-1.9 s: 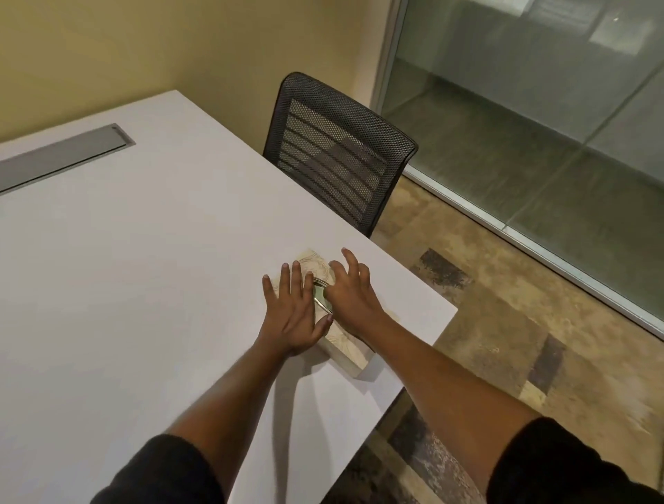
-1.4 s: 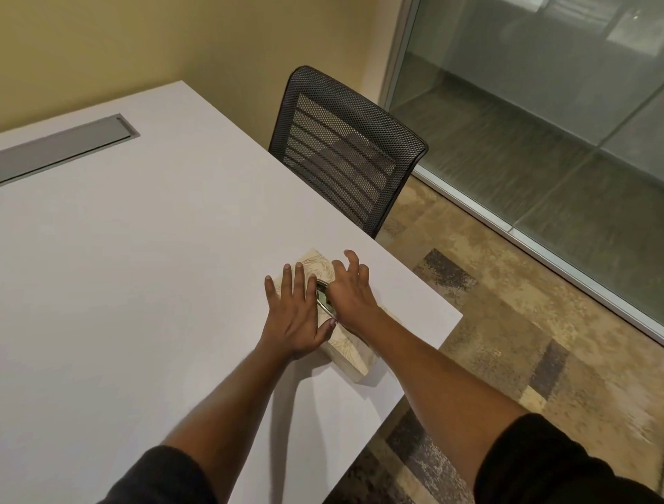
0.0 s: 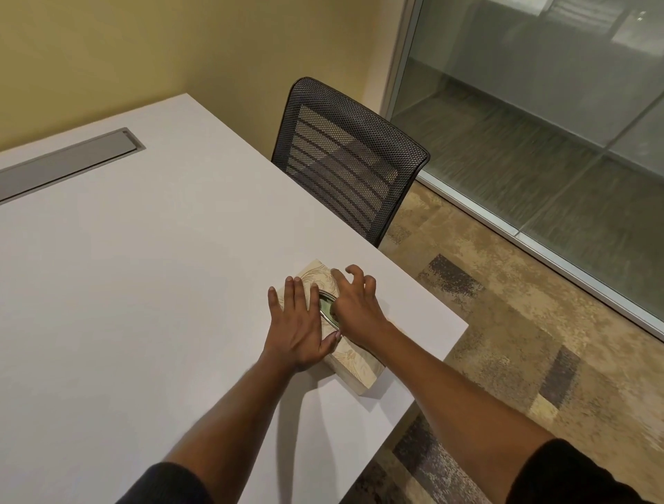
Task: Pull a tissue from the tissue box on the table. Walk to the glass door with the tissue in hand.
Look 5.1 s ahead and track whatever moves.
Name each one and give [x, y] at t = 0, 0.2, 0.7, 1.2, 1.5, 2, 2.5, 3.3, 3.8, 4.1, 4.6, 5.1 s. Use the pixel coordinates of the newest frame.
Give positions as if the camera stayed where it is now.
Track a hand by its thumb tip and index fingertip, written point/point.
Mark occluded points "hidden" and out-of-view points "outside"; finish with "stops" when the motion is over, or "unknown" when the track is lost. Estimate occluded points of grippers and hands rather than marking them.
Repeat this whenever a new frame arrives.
white tissue: hidden hidden hidden hidden [341, 299] [378, 291] [466, 316] hidden hidden hidden hidden hidden
left hand: [339, 325]/[310, 289] [339, 325]/[310, 288] [341, 324]/[310, 288] [340, 324]/[311, 289] [340, 326]/[311, 290] [339, 327]/[311, 286] [388, 311]/[368, 288] unknown
right hand: [346, 334]/[348, 323] [342, 332]/[346, 306] [341, 315]/[343, 313] [353, 307]/[350, 307] [363, 299]/[358, 299] [393, 289]/[391, 287] [480, 306]/[441, 289] unknown

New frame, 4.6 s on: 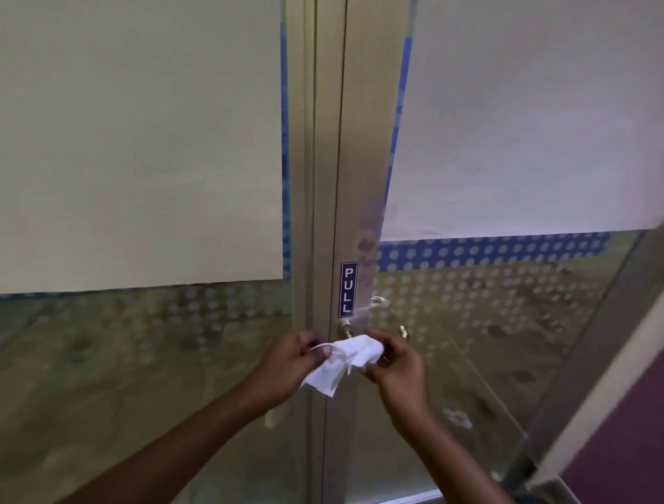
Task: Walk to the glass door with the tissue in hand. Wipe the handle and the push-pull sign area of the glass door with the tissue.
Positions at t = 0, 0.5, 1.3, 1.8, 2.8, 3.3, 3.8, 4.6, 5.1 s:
white tissue: [343, 361] [369, 327] [383, 255] [378, 258] [389, 255] [381, 253] [380, 258] [376, 267] [378, 286]
left hand: [327, 346]/[331, 359] [359, 303]/[354, 322] [336, 276]/[330, 236] stops
right hand: [355, 368]/[362, 332] [384, 315]/[377, 312] [373, 261]/[375, 249] [364, 268]/[350, 258] [372, 264]/[367, 264] [367, 261]/[360, 260] [366, 267]/[347, 276] [356, 264]/[362, 277] [362, 281]/[356, 288]

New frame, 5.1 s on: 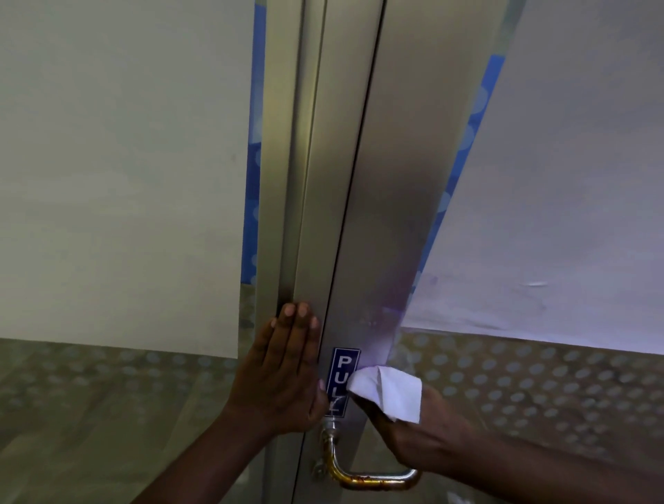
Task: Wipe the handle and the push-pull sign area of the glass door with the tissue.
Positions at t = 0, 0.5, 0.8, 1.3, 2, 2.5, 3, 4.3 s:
white tissue: [388, 391] [394, 368] [407, 395] [397, 375] [409, 396] [417, 352] [379, 381] [350, 432]
left hand: [323, 367]/[314, 310] [324, 367]/[314, 309] [326, 367]/[313, 309] [327, 368]/[314, 308] [309, 424]/[301, 361] [307, 413]/[296, 357] [309, 412]/[296, 357] [304, 399]/[308, 358]
right hand: [363, 378]/[354, 383] [354, 365]/[356, 378] [377, 386]/[379, 408] [366, 362]/[369, 389] [405, 414]/[393, 418] [412, 366]/[424, 316] [366, 401]/[389, 360] [349, 442]/[341, 421]

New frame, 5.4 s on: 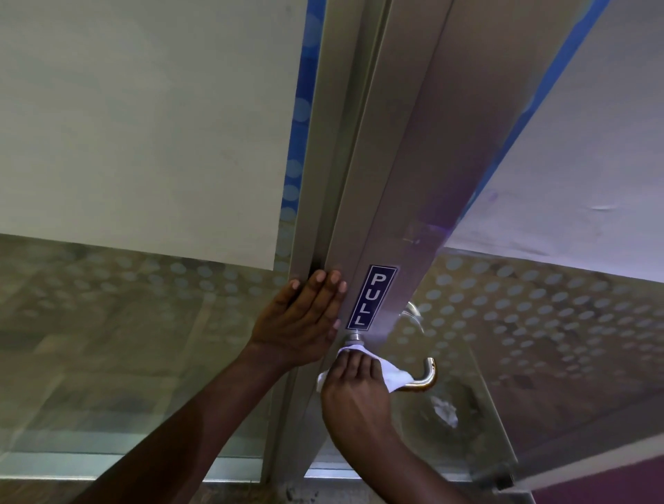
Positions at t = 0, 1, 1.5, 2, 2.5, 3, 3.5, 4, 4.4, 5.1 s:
white tissue: [373, 367] [379, 369] [345, 367] [352, 373] [347, 380] [344, 372] [381, 394] [418, 389] [426, 388] [418, 374]
right hand: [346, 371]/[356, 376] [354, 415]/[365, 401] [363, 372]/[357, 370] [373, 380]/[364, 365] [375, 410]/[373, 390] [371, 385]/[369, 369] [408, 406]/[394, 384] [420, 378]/[404, 369] [429, 373]/[411, 370] [421, 380]/[423, 357]

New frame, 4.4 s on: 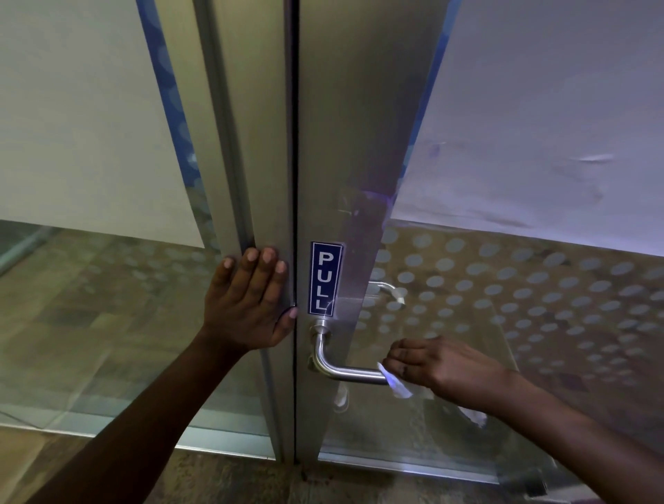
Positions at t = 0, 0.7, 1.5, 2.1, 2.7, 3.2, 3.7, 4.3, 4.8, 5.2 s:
white tissue: [395, 381] [393, 365] [388, 381] [396, 364] [383, 362] [323, 350] [380, 393] [359, 387] [314, 355] [324, 343]
right hand: [398, 366]/[382, 361] [398, 373]/[400, 348] [391, 388]/[396, 368] [401, 365]/[399, 344] [367, 390]/[360, 367] [333, 368]/[319, 353] [390, 367]/[371, 358] [386, 368]/[373, 361] [327, 361]/[324, 354] [330, 354]/[328, 353]

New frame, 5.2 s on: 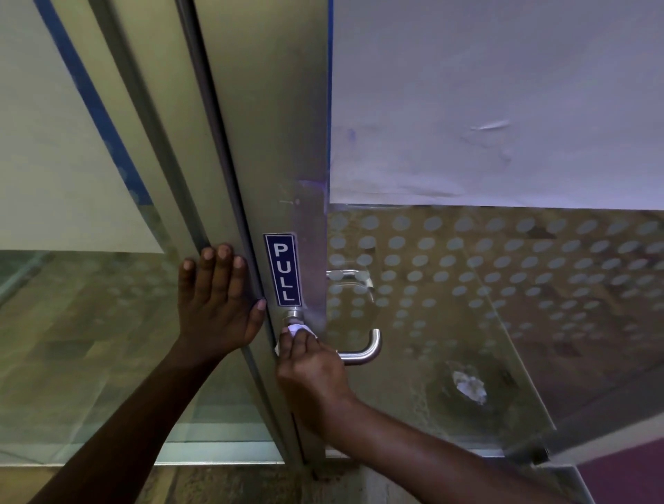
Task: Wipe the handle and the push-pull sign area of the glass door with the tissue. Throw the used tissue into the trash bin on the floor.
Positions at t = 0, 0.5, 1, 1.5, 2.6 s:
white tissue: [297, 333] [300, 346] [392, 347] outside outside
left hand: [263, 290]/[237, 252] [263, 329]/[239, 281] [281, 396]/[290, 340] outside/[474, 444] outside
right hand: [302, 341]/[303, 342] [315, 358]/[298, 336] [409, 374]/[397, 362] [561, 503]/outside outside

